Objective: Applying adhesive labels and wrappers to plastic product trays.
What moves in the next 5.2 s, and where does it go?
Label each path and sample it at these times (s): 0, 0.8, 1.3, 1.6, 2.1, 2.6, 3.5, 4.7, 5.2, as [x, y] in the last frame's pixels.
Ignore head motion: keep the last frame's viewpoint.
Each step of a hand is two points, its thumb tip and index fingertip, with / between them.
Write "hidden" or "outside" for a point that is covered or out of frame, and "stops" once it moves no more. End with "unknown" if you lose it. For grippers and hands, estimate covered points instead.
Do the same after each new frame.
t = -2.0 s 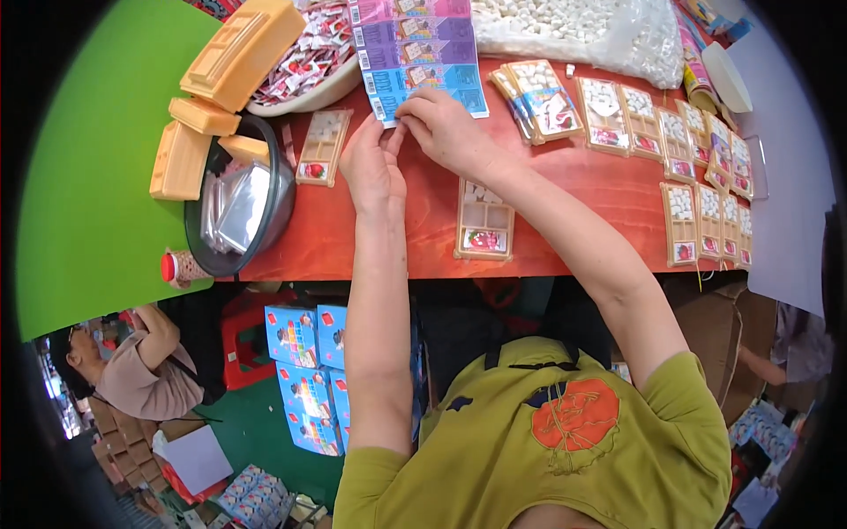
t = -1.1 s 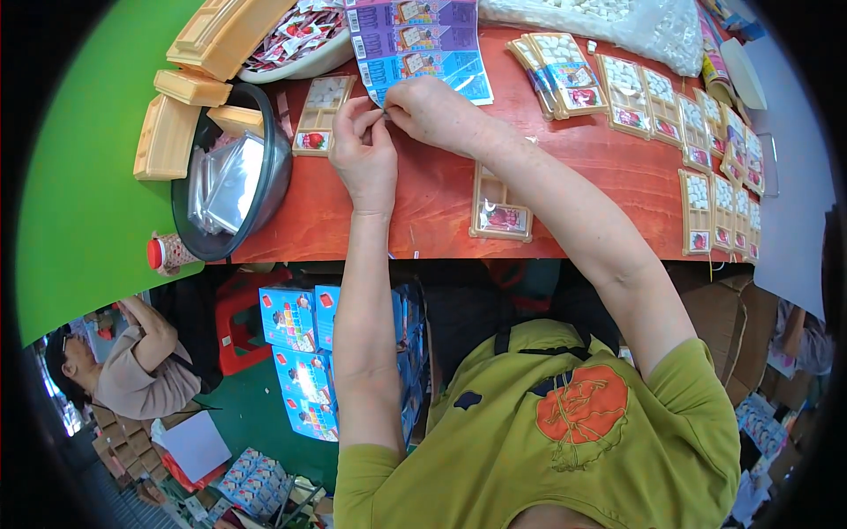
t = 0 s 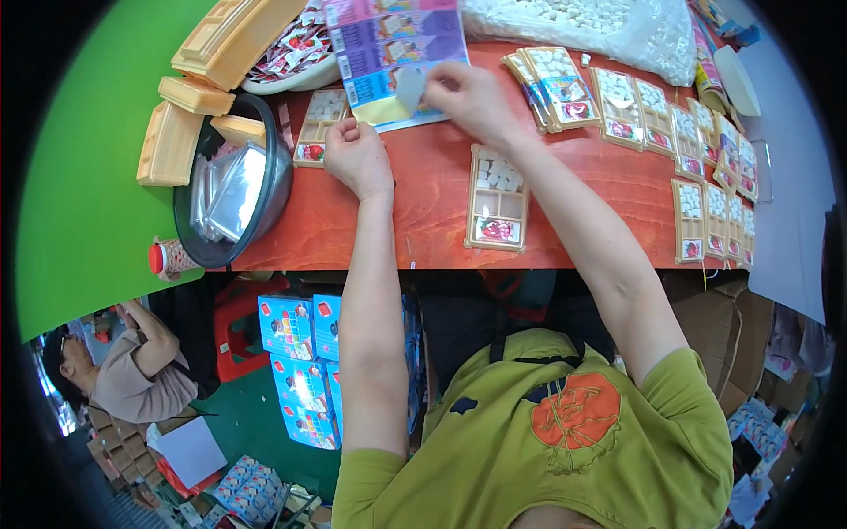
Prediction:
multicolored label sheet: [400, 50] [445, 136] stops
blue label strip: [416, 87] [603, 121] [503, 198] [504, 179] [496, 194] [500, 214] [522, 293] [545, 352] [559, 327]
blue label strip: [386, 81] [447, 123] stops
purple label strip: [400, 52] [412, 69] stops
beige tray of white candies: [498, 198] [498, 198] [498, 198] [498, 198] [498, 198] [509, 217] [530, 286] [543, 386] [560, 361]
left hand: [364, 124]/[362, 123] [425, 139]/[422, 129] [421, 212]/[441, 205] [428, 175]/[429, 176] [443, 181]/[442, 186] [457, 212]/[447, 210] [514, 308]/[525, 296] [526, 365]/[504, 357] [548, 355]/[557, 342]
right hand: [422, 93]/[422, 88] [604, 152]/[619, 141] [571, 191]/[596, 154] [565, 184]/[576, 140] [546, 196]/[539, 181] [554, 225]/[521, 210] [556, 282]/[548, 271] [553, 377]/[565, 377] [571, 340]/[570, 324]

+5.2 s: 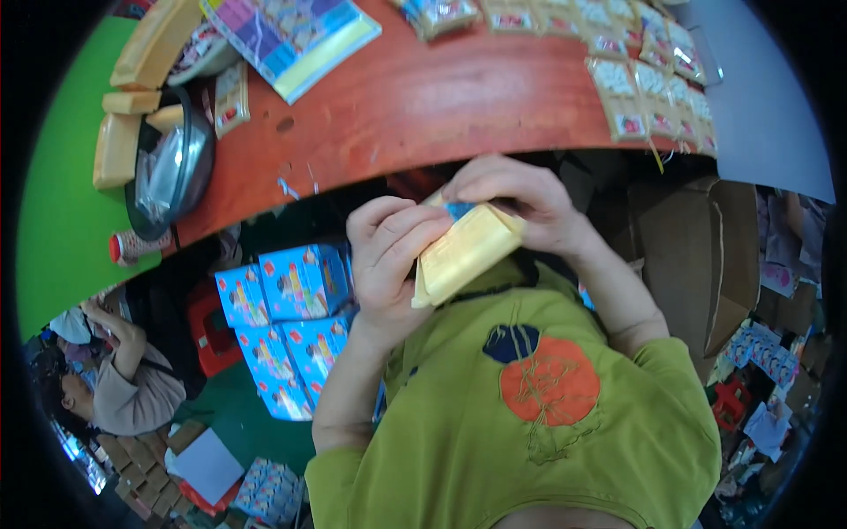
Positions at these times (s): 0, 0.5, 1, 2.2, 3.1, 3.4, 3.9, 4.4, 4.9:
multicolored label sheet: [288, 26] [288, 26] [288, 26] [288, 26] [277, 22] [278, 29] [273, 30] [271, 36] [268, 36]
blue label strip: [458, 210] [425, 40] [419, 9] outside stops
purple label strip: [291, 25] [291, 25] [291, 25] [291, 25] [284, 29] [284, 34] [279, 36] [278, 42] [273, 42]
beige tray of white candies: [463, 245] [417, 31] outside outside stops
beige tray of white candies: [232, 98] [232, 98] [225, 96] [405, 110] [401, 117] stops
left hand: [453, 244]/[445, 218] [409, 71]/[375, 47] [237, 97]/[230, 91] [449, 133]/[411, 112] [287, 91]/[288, 87] [283, 104]/[283, 98] stops
right hand: [475, 221]/[461, 198] [442, 28]/[442, 3] outside [430, 85]/[419, 72] [290, 84]/[289, 81] [289, 92]/[291, 89] [283, 84]/[281, 81] [295, 96]/[291, 92] [278, 90]/[280, 84]

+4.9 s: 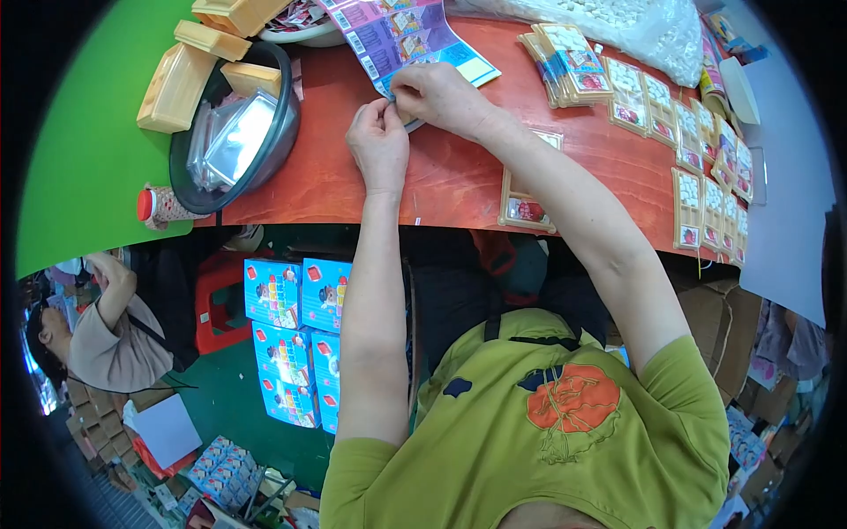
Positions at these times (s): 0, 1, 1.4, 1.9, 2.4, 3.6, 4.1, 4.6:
multicolored label sheet: [406, 34] [399, 32] [399, 37] [404, 41] [405, 40] [417, 39] [421, 42] [426, 42]
blue label strip: [426, 61] [422, 58] [422, 68] [425, 69] [423, 67] [433, 70] [442, 73] [445, 74]
purple label strip: [412, 44] [403, 41] [406, 48] [410, 48] [410, 47] [424, 49] [430, 52] [435, 52]
left hand: [391, 105]/[391, 104] [389, 109]/[388, 107] [387, 110]/[389, 108] [389, 109]/[391, 108] [387, 105]/[390, 105] [384, 80]/[389, 92] [386, 91]/[394, 97] [386, 89]/[394, 96]
right hand: [397, 96]/[399, 90] [397, 97]/[397, 90] [393, 107]/[396, 101] [398, 107]/[398, 101] [396, 97]/[396, 91] [388, 101]/[390, 102] [390, 102]/[391, 109] [392, 101]/[393, 109]

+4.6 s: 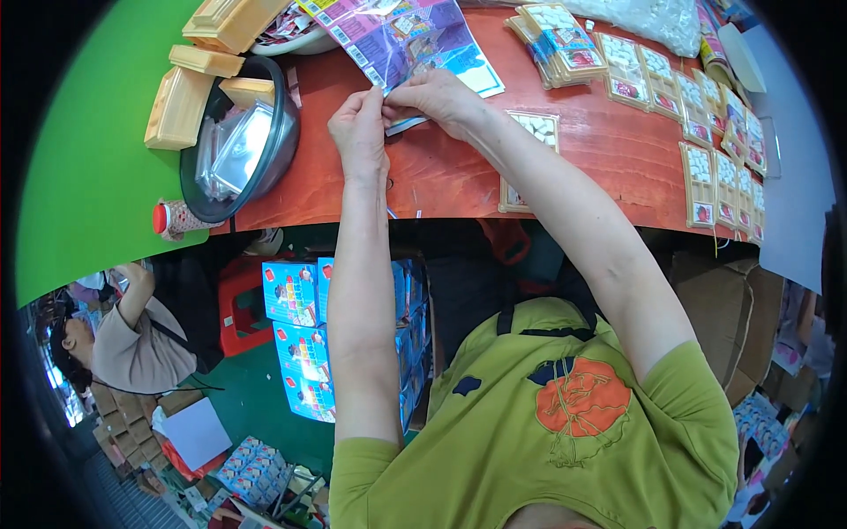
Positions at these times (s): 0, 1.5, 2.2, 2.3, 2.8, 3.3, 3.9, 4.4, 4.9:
multicolored label sheet: [413, 37] [393, 46] [396, 48] [396, 50] [377, 45] [391, 56] stops
blue label strip: [438, 66] [414, 73] [420, 68] [434, 64] outside [488, 137] [554, 231] [534, 165] [529, 162]
purple label strip: [422, 46] [400, 51] [403, 54] [402, 54] [388, 56] [411, 65] stops
left hand: [378, 87]/[386, 93] [381, 114]/[355, 102] [382, 116]/[364, 110] [378, 119]/[363, 115] [357, 117]/[352, 119] [461, 170]/[480, 165] [510, 216]/[507, 223] [488, 147]/[481, 165] [493, 149]/[480, 166]
right hand: [384, 99]/[387, 106] [392, 121]/[392, 115] [389, 107]/[390, 101] [397, 91]/[397, 86] outside [513, 215]/[523, 200] [611, 224]/[607, 180] [582, 157]/[581, 134] [574, 155]/[567, 144]

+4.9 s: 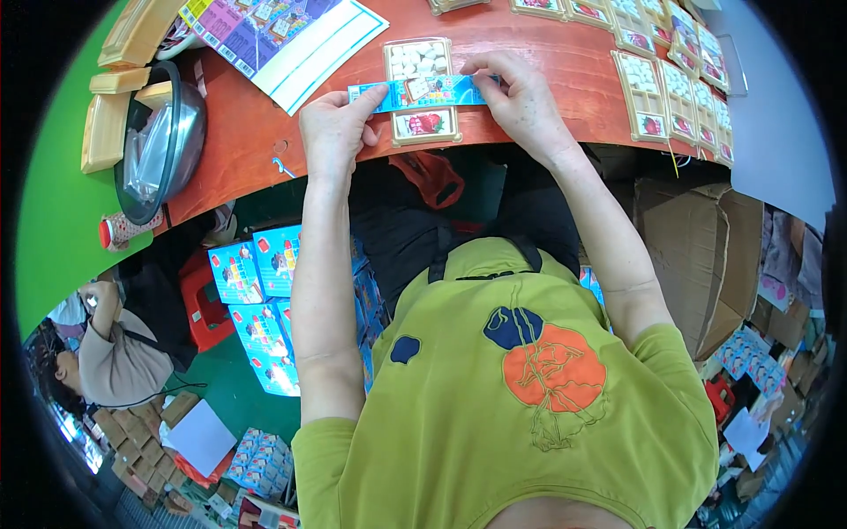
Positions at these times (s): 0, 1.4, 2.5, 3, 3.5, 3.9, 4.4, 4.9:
multicolored label sheet: [283, 26] [283, 26] [283, 26] [283, 26] [283, 26] [278, 16] [300, 44] [366, 77]
blue label strip: [426, 91] [445, 180] [465, 218] [472, 237] [447, 63] outside outside hidden
purple label strip: [287, 26] [287, 26] [287, 26] [287, 26] [287, 26] [283, 21] [312, 51] [358, 87]
beige tray of white candies: [422, 90] [441, 154] [458, 256] [489, 276] [440, 54] outside outside hidden
left hand: [383, 86]/[376, 107] [438, 182]/[439, 161] [436, 227]/[395, 209] [471, 272]/[465, 247] [431, 90]/[412, 64] [266, 80]/[254, 81] [278, 83]/[284, 77] [341, 171]/[325, 158]
right hand: [478, 75]/[468, 65] [475, 151]/[469, 141] [482, 243]/[478, 228] [504, 254]/[489, 235] [463, 52]/[462, 16] outside [351, 33]/[331, 14] [358, 149]/[344, 134]

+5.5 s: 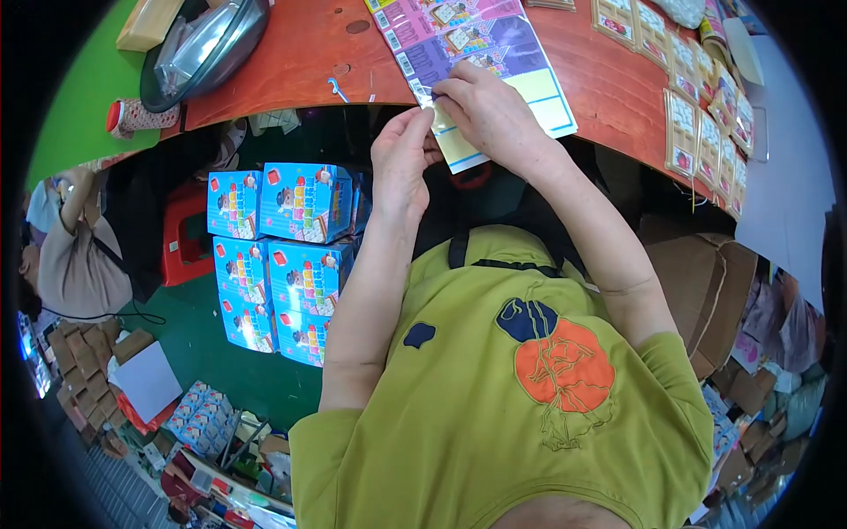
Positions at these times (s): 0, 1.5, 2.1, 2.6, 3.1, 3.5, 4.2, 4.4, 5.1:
multicolored label sheet: [470, 56] [467, 64] [469, 63] [467, 65] [462, 56] [351, 20] [478, 1] [478, 1] hidden
purple label strip: [476, 63] [470, 83] [482, 86] [481, 86] [473, 83] [612, 48] [602, 53] [611, 57] [670, 72]
beige tray of white candies: [680, 132] [680, 132] [680, 132] [680, 132] [680, 132] [680, 132] [680, 132] [680, 132] [658, 120]
left hand: [432, 113]/[434, 111] [407, 105]/[415, 103] [408, 113]/[412, 105] [410, 115]/[413, 107] [393, 105]/[402, 101] [298, 64]/[297, 59] [546, 49]/[556, 62] [561, 42]/[573, 55] [681, 87]/[674, 75]
right hand: [445, 101]/[442, 91] [426, 99]/[424, 93] [417, 108]/[417, 102] [419, 110]/[419, 106] [432, 93]/[434, 86] [660, 79]/[657, 73] [635, 126]/[655, 113] [664, 124]/[679, 122] [640, 110]/[656, 109]

